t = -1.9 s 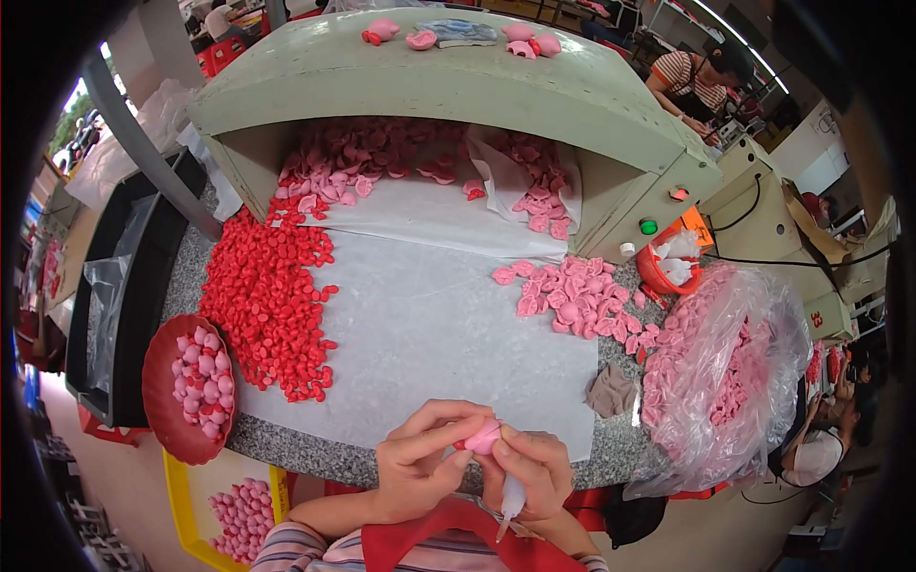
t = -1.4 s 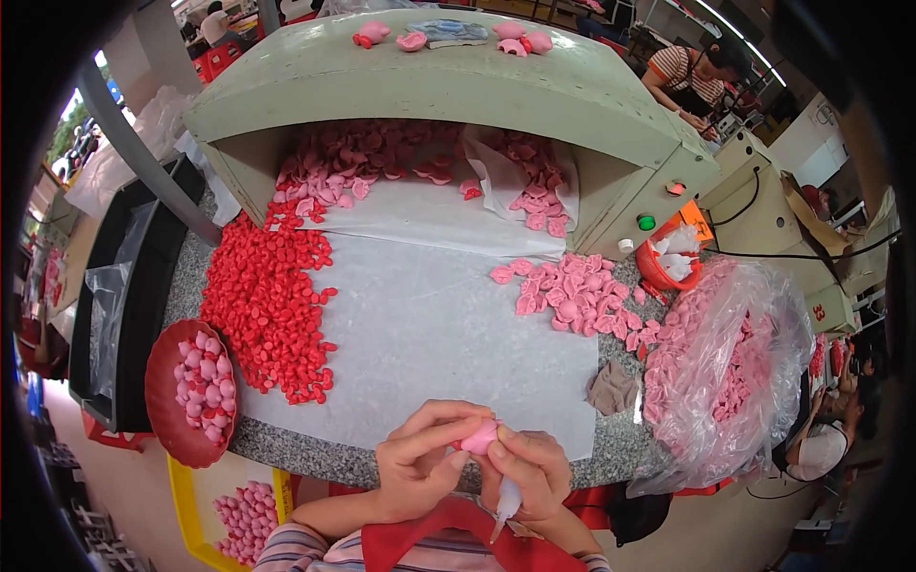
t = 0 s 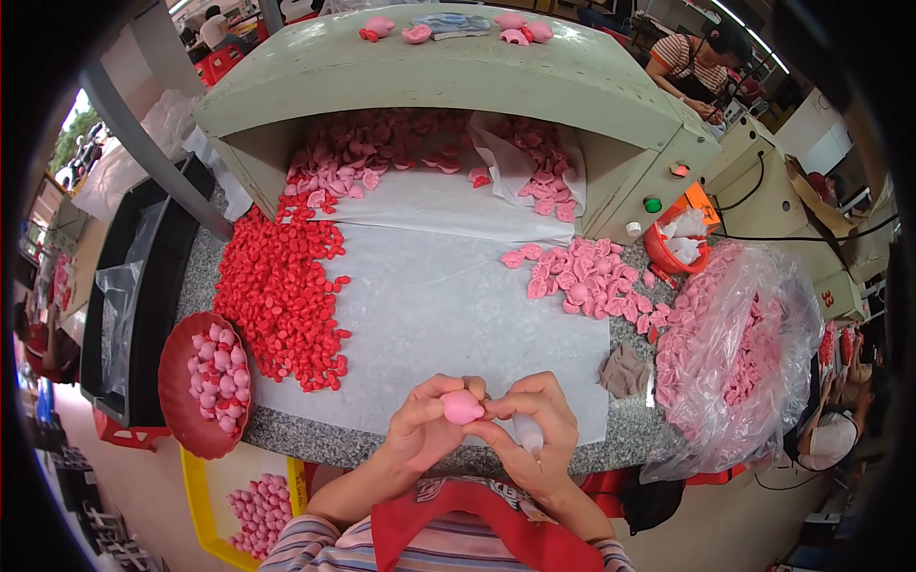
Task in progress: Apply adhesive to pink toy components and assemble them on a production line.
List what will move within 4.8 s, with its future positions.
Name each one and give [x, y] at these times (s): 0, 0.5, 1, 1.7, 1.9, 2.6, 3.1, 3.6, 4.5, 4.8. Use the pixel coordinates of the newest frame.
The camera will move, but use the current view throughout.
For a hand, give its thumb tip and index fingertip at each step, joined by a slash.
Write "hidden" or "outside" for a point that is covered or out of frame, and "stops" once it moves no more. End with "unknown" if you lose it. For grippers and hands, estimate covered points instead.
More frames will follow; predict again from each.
pink round toy with red feet: [461, 408] [465, 413] [482, 390] [475, 377] [482, 383] [471, 394] [467, 404] [478, 426] [482, 415] [481, 417]
small white glue bottle: [528, 433] [534, 435] [548, 384] [526, 422] [526, 422] [517, 428] [545, 407] [530, 415] [551, 415] [532, 441]
left hand: [438, 405]/[457, 382] [443, 412]/[462, 390] [475, 405]/[480, 369] [444, 372]/[479, 360] [458, 384]/[490, 365] [457, 406]/[473, 380] [438, 413]/[473, 392] [454, 423]/[497, 410] [460, 423]/[501, 401] [466, 434]/[487, 400]
right hand: [470, 424]/[493, 405] [480, 425]/[496, 412] [502, 387]/[506, 385] [473, 411]/[505, 389] [478, 403]/[508, 386] [470, 412]/[493, 395] [498, 409]/[504, 374] [498, 433]/[471, 401] [507, 421]/[517, 388] [476, 442]/[509, 411]

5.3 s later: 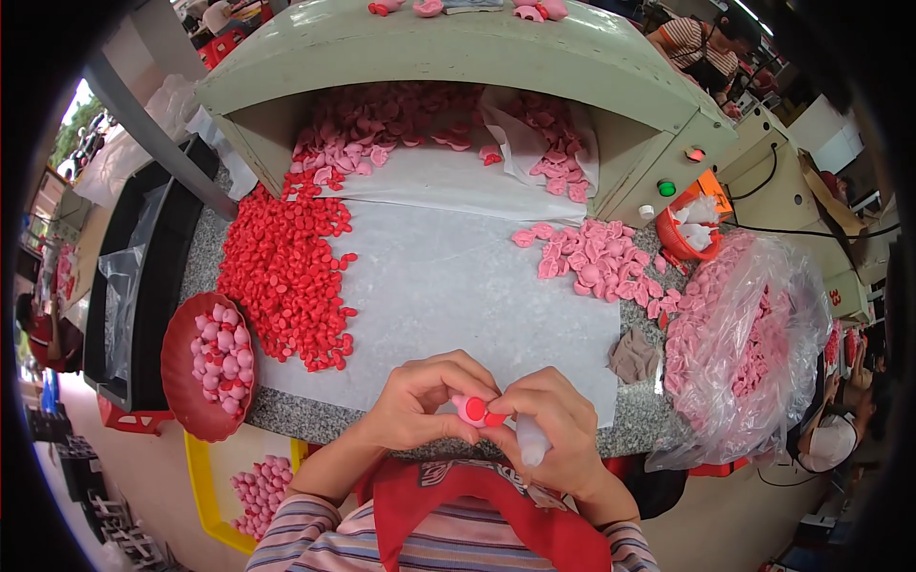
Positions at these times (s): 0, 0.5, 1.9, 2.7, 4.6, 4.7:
pink round toy with red feet: [475, 410] [474, 403] [479, 383] [479, 405] [495, 396] [496, 392]
small white glue bottle: [531, 439] [525, 437] [544, 416] [547, 384] [533, 388] [534, 386]
left hand: [475, 439]/[490, 396] [476, 425]/[486, 392] [475, 398]/[481, 372] [470, 423]/[486, 377] [484, 400]/[491, 362] [483, 397]/[489, 360]
right hand: [482, 428]/[500, 403] [484, 422]/[496, 400] [494, 397]/[510, 388] [511, 388]/[496, 348] [497, 406]/[477, 381] [495, 403]/[479, 378]

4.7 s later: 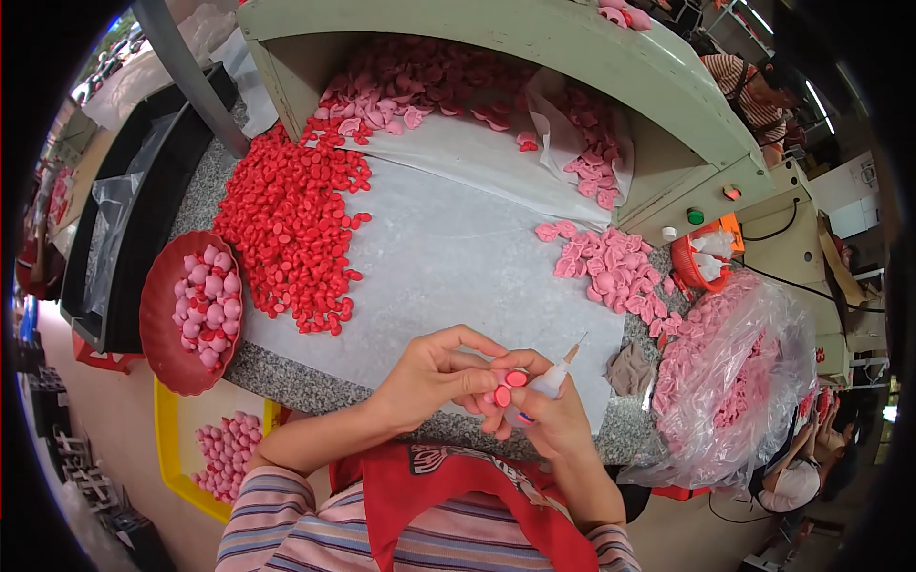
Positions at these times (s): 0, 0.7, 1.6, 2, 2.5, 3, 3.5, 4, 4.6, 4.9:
pink round toy with red feet: [505, 386] [499, 397] [596, 344] hidden hidden hidden hidden hidden hidden hidden
small white glue bottle: [545, 386] [538, 405] [628, 363] hidden hidden hidden hidden hidden hidden hidden
left hand: [492, 389]/[500, 351] [495, 401]/[517, 365] [578, 339]/[623, 302] [563, 328]/[614, 299] [554, 315]/[591, 274] [548, 312]/[584, 270] [595, 318]/[620, 293] [588, 316]/[615, 289] [564, 322]/[611, 267] [565, 317]/[599, 269]
right hand: [504, 397]/[489, 369] [498, 400]/[501, 368] [590, 354]/[600, 296] [614, 364]/[634, 306] [627, 357]/[645, 298] [632, 361]/[652, 294] [634, 371]/[652, 306] [632, 370]/[654, 306] [625, 355]/[643, 294] [622, 357]/[643, 292]

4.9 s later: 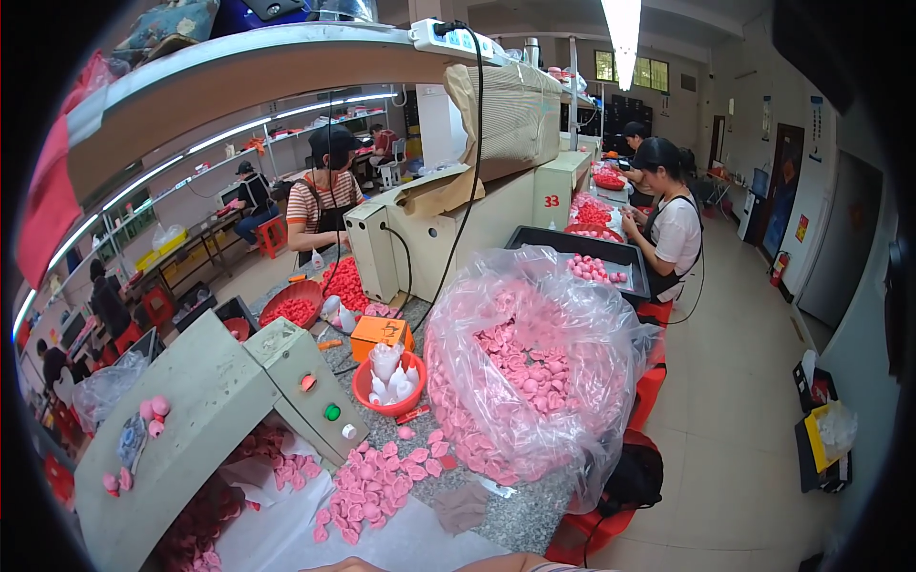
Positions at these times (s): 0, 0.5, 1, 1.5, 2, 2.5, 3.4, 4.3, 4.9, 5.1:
pink round toy with red feet: hidden hidden outside [318, 569] outside outside outside outside outside outside
small white glue bottle: hidden hidden outside [334, 548] outside outside outside outside stops
left hand: outside outside outside outside/[293, 552] outside outside outside outside outside outside
right hand: outside outside outside [323, 568]/[299, 557] outside outside outside outside outside outside

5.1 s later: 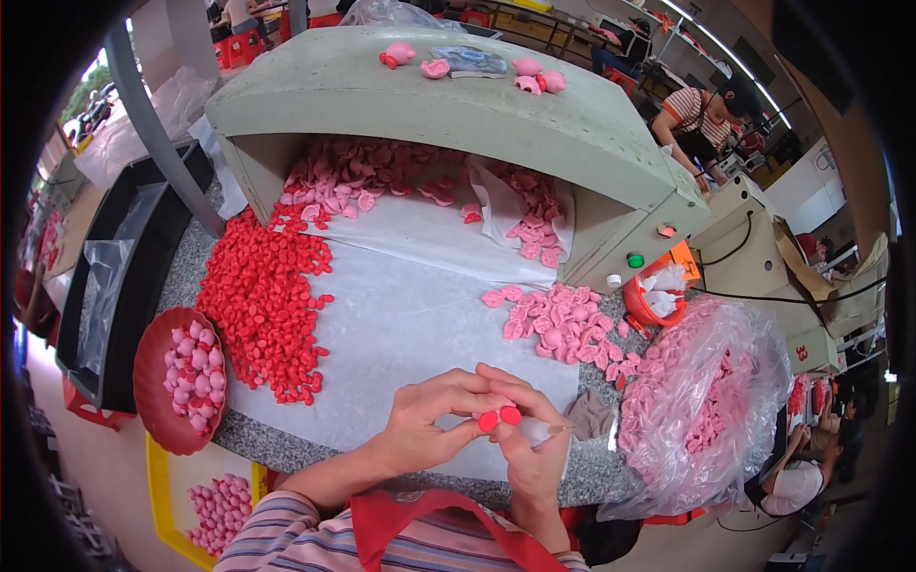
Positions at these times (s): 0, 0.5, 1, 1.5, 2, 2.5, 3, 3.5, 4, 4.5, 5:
pink round toy with red feet: [495, 418] [511, 398] [493, 388] [474, 407] [460, 416] [458, 416] [464, 416] [469, 413] [470, 404] [468, 412] [492, 389]
small white glue bottle: [534, 429] [534, 415] [531, 422] [530, 415] [511, 405] [508, 402] [508, 399] [512, 398] [511, 438] [512, 448] [521, 421]
left hand: [488, 417]/[494, 400] [489, 414]/[499, 393] [474, 399]/[481, 374] [457, 406]/[484, 378] [446, 421]/[472, 391] [447, 425]/[472, 387] [460, 422]/[480, 385] [463, 417]/[483, 384] [459, 409]/[478, 379] [460, 419]/[480, 395] [488, 418]/[491, 369]
right hand: [496, 421]/[494, 383] [519, 403]/[503, 367] [493, 403]/[497, 368] [493, 407]/[485, 385] [477, 415]/[471, 402] [471, 418]/[473, 402] [476, 419]/[477, 405] [478, 416]/[482, 403] [468, 426]/[485, 403] [463, 427]/[486, 414] [508, 402]/[500, 391]

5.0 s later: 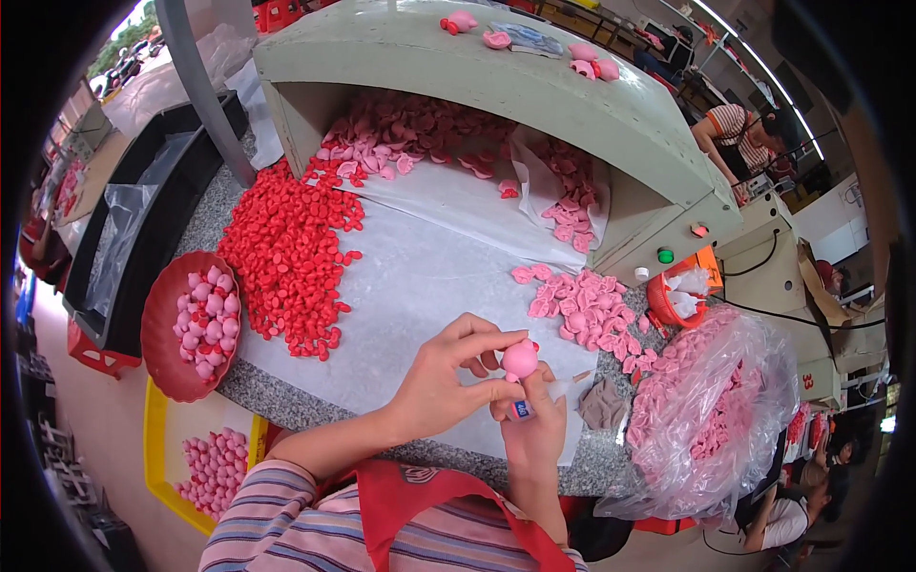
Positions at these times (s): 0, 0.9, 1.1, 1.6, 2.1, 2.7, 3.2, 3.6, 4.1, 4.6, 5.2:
pink round toy with red feet: [520, 359] [509, 372] [505, 367] [481, 371] [480, 378] [479, 361] [411, 359] hidden hidden hidden hidden
small white glue bottle: [544, 396] [554, 407] [548, 405] [522, 418] [524, 419] [521, 393] [494, 389] [483, 388] [503, 399] [529, 408] [561, 396]
left hand: [513, 387]/[522, 337] [487, 363]/[507, 357] [489, 378]/[505, 349] [467, 381]/[488, 341] [473, 399]/[488, 356] [469, 379]/[476, 341] [396, 366]/[396, 336] [295, 301]/[285, 284] [403, 265]/[407, 252] [490, 180]/[474, 172] [485, 350]/[504, 319]
right hand: [533, 375]/[526, 363] [501, 393]/[523, 360] [506, 385]/[520, 362] [484, 393]/[497, 375] [480, 392]/[495, 369] [486, 378]/[492, 348] [461, 381]/[457, 371] [449, 381]/[448, 373] [471, 392]/[470, 383] [501, 399]/[504, 385] [531, 392]/[560, 361]

